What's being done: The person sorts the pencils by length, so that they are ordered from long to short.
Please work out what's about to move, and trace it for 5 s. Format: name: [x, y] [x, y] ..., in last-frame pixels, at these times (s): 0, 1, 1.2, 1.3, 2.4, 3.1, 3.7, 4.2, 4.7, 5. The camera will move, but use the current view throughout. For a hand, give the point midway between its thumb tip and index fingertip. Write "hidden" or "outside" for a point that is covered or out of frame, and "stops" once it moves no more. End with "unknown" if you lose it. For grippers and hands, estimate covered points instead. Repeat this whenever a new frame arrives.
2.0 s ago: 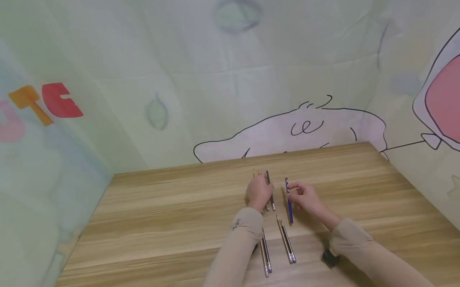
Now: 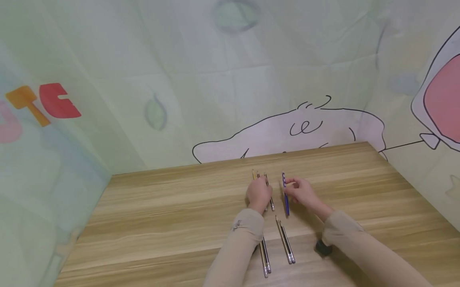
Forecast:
blue patterned pencil: [285, 194] [279, 190] [277, 190] stops
left hand: [259, 183] [260, 183] [260, 183] [260, 183] [260, 184] [260, 182] [256, 180] [246, 177] stops
right hand: [274, 185] [267, 182] [266, 182] [265, 182] [264, 184] [265, 183] [268, 183] [273, 180] [275, 182] [275, 186]

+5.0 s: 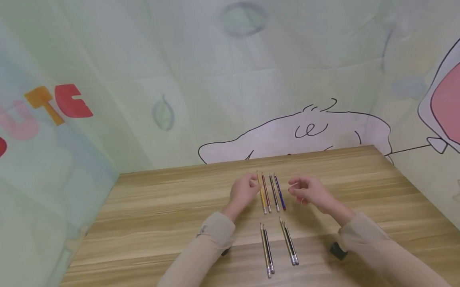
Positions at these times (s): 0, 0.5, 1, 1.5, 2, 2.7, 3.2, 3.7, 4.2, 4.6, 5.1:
left hand: [250, 181] [253, 197] [254, 207] [254, 218] [255, 231] [255, 237] [255, 237] [255, 237] [254, 238] [254, 237] [256, 234]
right hand: [280, 187] [278, 198] [272, 209] [273, 217] [272, 221] [268, 228] stops

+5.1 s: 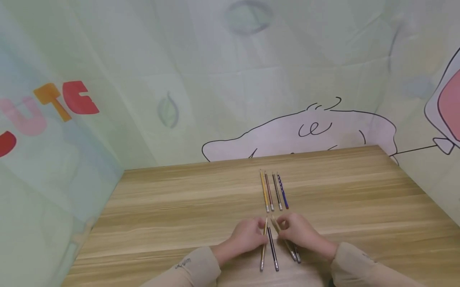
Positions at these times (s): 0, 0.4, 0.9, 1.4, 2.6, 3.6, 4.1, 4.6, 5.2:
yellow pencil with eraser: [264, 244] [266, 238] [270, 225] [273, 222] [278, 222] [282, 218] [287, 209] [287, 199] [286, 192]
gold striped pencil with eraser: [285, 238] [284, 229] [283, 220] [281, 219] [282, 221] [288, 218] [295, 209] [299, 204] [301, 200]
left hand: [258, 231] [260, 227] [261, 218] [264, 215] [269, 214] [273, 209] [277, 202] [278, 192] [277, 186]
right hand: [268, 228] [269, 221] [272, 212] [270, 212] [270, 213] [276, 208] [283, 201] [287, 195] [289, 192]

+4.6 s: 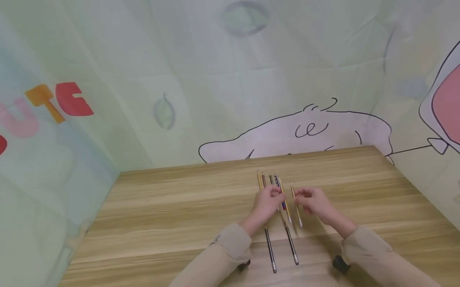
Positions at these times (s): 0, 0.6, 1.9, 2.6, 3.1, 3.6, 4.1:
yellow pencil with eraser: [285, 200] [283, 193] stops
gold striped pencil with eraser: [296, 205] [298, 201] [301, 199] stops
left hand: [275, 193] [274, 187] stops
right hand: [285, 196] [287, 193] [289, 192] [291, 192] stops

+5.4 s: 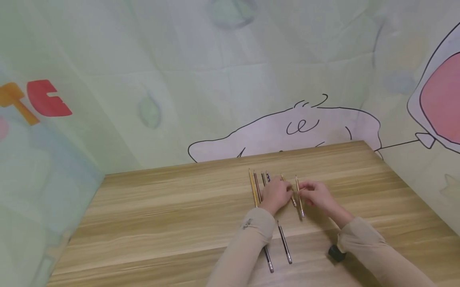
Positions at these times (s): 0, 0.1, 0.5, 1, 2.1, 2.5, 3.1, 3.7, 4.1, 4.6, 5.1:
yellow pencil with eraser: [289, 191] [288, 191] [283, 192] [279, 191] stops
gold striped pencil with eraser: [300, 196] [299, 196] [299, 196] [296, 195] [283, 190] stops
left hand: [283, 188] [282, 188] [277, 191] [272, 190] [270, 188] [268, 187] [267, 189] [267, 188] [267, 187] [266, 186] [261, 183]
right hand: [289, 190] [289, 189] [288, 190] [285, 187] [272, 184] [272, 184] [271, 184] [272, 184] [271, 184] [272, 183] [277, 178]

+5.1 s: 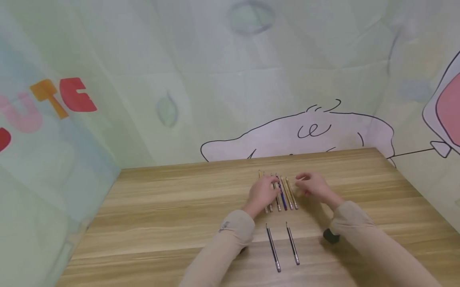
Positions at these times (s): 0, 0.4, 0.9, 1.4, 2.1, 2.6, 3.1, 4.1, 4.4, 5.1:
left hand: [270, 183] [264, 185] [263, 195] [264, 209] [265, 222] [265, 233] stops
right hand: [287, 180] [287, 182] [287, 190] [284, 204] [280, 216] [278, 225] [277, 230] stops

